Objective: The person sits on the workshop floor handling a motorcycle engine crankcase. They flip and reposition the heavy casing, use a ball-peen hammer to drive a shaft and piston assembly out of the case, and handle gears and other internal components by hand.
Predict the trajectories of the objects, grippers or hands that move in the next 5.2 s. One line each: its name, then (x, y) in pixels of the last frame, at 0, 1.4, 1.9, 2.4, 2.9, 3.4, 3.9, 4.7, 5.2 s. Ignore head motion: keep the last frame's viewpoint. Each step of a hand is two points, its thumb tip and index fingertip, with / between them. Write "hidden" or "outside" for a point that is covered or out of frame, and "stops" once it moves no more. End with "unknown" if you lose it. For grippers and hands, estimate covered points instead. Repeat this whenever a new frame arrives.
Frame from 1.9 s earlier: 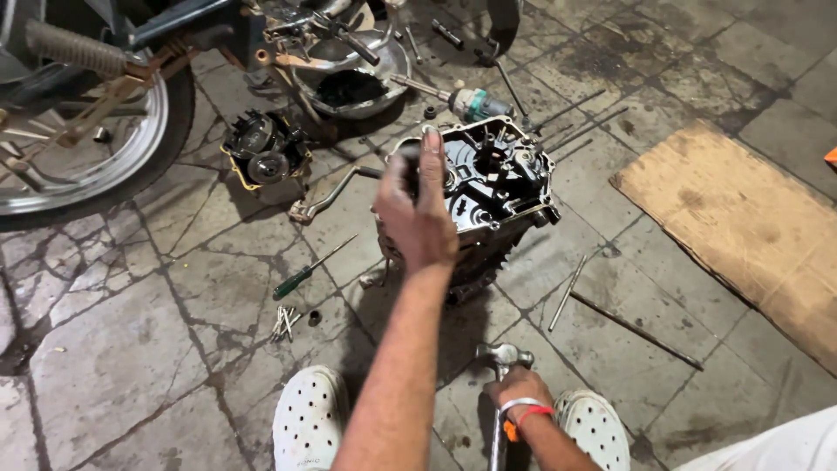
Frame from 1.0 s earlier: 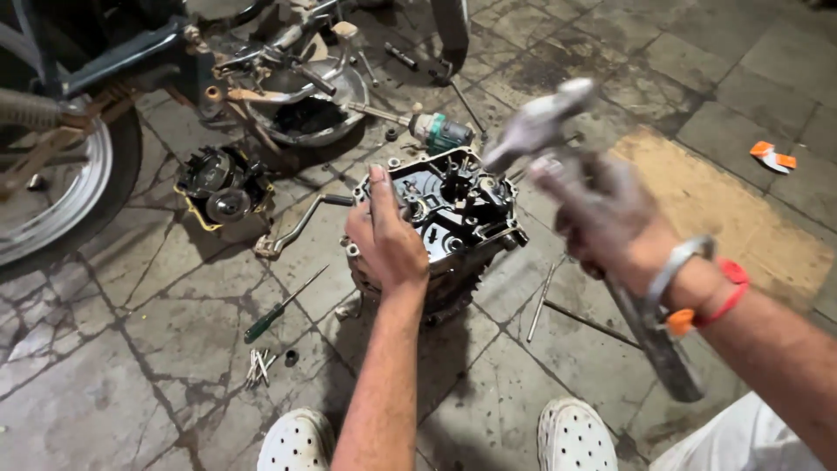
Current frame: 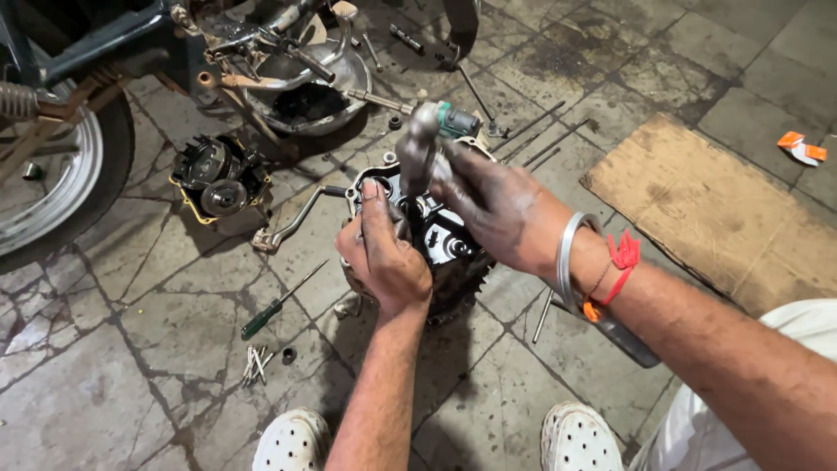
left hand: (389, 211)/(368, 187) (388, 233)/(374, 204) (378, 220)/(365, 198) (380, 220)/(365, 197) (382, 217)/(365, 196) (383, 221)/(363, 196) (375, 210)/(356, 184) (377, 204)/(360, 183) (375, 203)/(358, 184)
right hand: (442, 184)/(438, 155) (428, 199)/(424, 156) (426, 197)/(421, 153) (426, 196)/(424, 154) (430, 202)/(428, 174) (434, 203)/(435, 160) (435, 201)/(434, 167) (418, 186)/(417, 140) (429, 174)/(426, 149)

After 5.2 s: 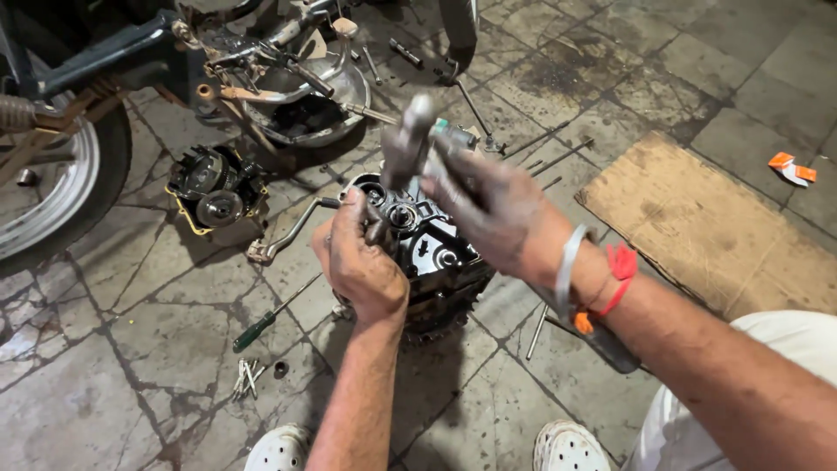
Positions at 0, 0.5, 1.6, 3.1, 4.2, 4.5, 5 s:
ball-peen hammer: (477, 212) (483, 228) (505, 190) (554, 176) (408, 442) (398, 461) outside
crankcase half with two long studs: (424, 235) (427, 243) (422, 243) (415, 186) (459, 259) (480, 284) (482, 283)
left hand: (371, 214)/(354, 194) (373, 215)/(353, 195) (352, 230)/(343, 209) (307, 144)/(302, 121) (268, 156)/(322, 181) (280, 152)/(322, 177) (255, 156)/(297, 202)
right hand: (426, 187)/(423, 161) (423, 201)/(420, 173) (424, 203)/(420, 178) (518, 138)/(493, 104) (403, 450)/(397, 424) (397, 432)/(388, 416) (814, 272)/(665, 229)

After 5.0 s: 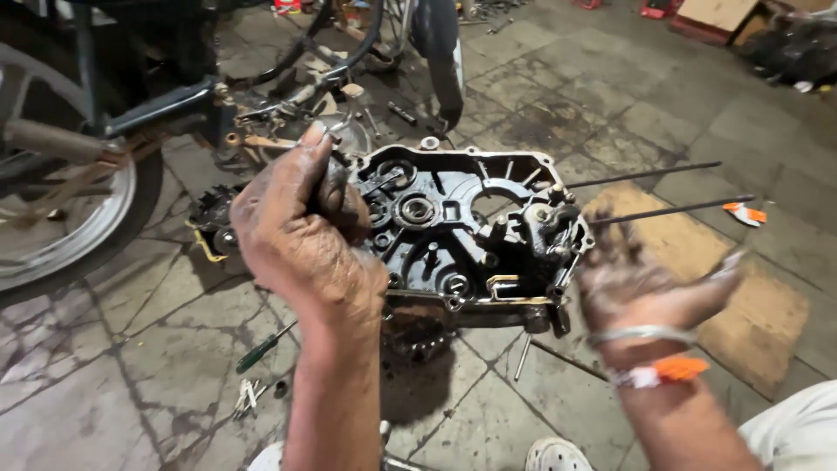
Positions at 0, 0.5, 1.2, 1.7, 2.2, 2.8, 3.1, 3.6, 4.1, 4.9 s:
crankcase half with two long studs: (458, 229) (456, 256) (306, 428) (367, 263) (386, 249) (379, 250) (369, 263) (346, 327) outside hidden
left hand: (298, 138)/(326, 169) (213, 154)/(231, 203) (256, 104)/(232, 110) (268, 271)/(267, 229) (302, 289)/(298, 243) (311, 269)/(294, 261) (314, 285)/(282, 280) (229, 202)/(243, 185) (189, 108)/(177, 74) (241, 200)/(237, 191)
right hand: (734, 242)/(622, 224) (752, 46)/(718, 103) (417, 125)/(420, 161) (627, 99)/(583, 120) (666, 155)/(638, 168) (566, 228)/(545, 237) (657, 132)/(623, 147) (647, 129)/(594, 151) (240, 311)/(249, 296) unknown

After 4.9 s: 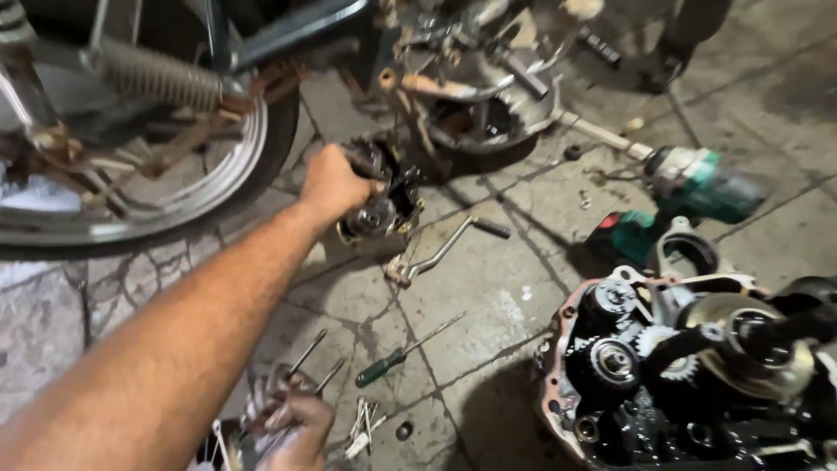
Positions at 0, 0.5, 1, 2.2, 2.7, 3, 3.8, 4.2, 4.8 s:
crankcase half with crankshaft, piston and gears: (693, 373) (693, 373) (693, 373) (693, 373) (693, 373) (652, 376) (704, 432) (723, 451) (714, 444)
left hand: (379, 189)/(374, 175) (387, 210)/(363, 192) (383, 204)/(365, 198) (576, 378)/(526, 339) outside/(699, 319) (530, 360)/(524, 387) (595, 361)/(541, 357) outside outside/(833, 395)

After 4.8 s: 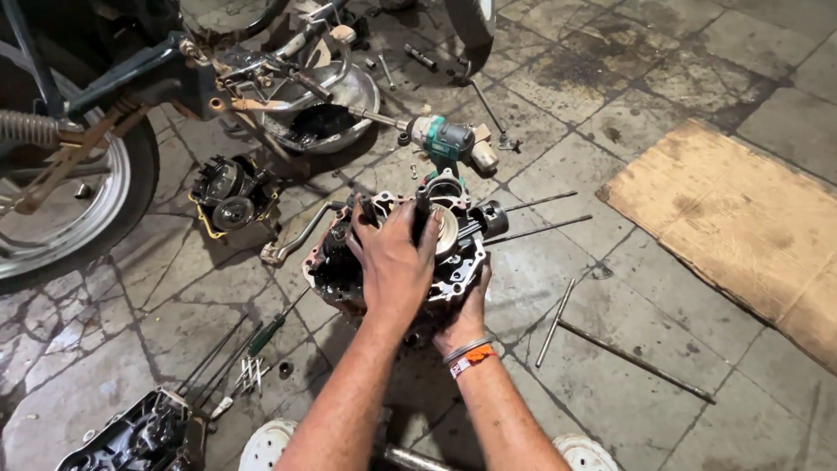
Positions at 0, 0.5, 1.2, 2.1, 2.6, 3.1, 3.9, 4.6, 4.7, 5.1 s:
ball-peen hammer: (412, 459) (412, 459) outside (488, 389) (464, 374) (464, 368) stops
left hand: (437, 219)/(413, 199) (436, 220)/(409, 193) (441, 223)/(411, 191) (448, 229)/(418, 197) (440, 213)/(416, 199) (437, 212)/(421, 209) (422, 215)/(425, 196) (420, 217)/(427, 198) (422, 215)/(430, 200) (421, 217)/(421, 199)
right hand: (482, 249)/(437, 231) (467, 318)/(459, 317) (456, 470)/(461, 467) (450, 344)/(450, 359) (454, 340)/(448, 367) (457, 333)/(448, 358) (458, 333)/(447, 361) (459, 341)/(444, 365) (456, 337)/(441, 365) (463, 339)/(448, 365)

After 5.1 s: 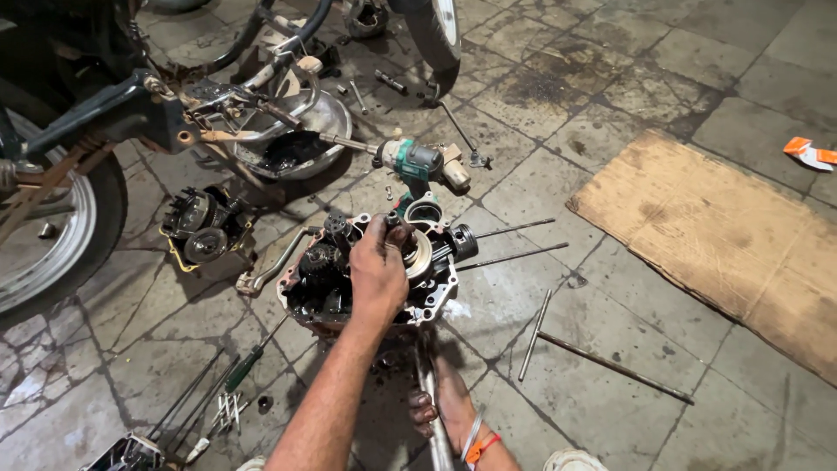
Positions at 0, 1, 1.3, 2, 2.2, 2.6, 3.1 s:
ball-peen hammer: (429, 390) (425, 392) (429, 390) (427, 394) (427, 394) (429, 395) (464, 386)
left hand: (390, 240)/(388, 222) (394, 245)/(404, 226) (393, 243)/(400, 224) (394, 246)/(404, 227) (392, 248)/(399, 225) (395, 247)/(404, 226) (414, 228)/(395, 219)
right hand: (442, 358)/(428, 386) (439, 364)/(421, 391) (445, 363)/(431, 391) (444, 374)/(425, 397) (446, 367)/(428, 396) (444, 370)/(429, 398) (445, 392)/(452, 398)

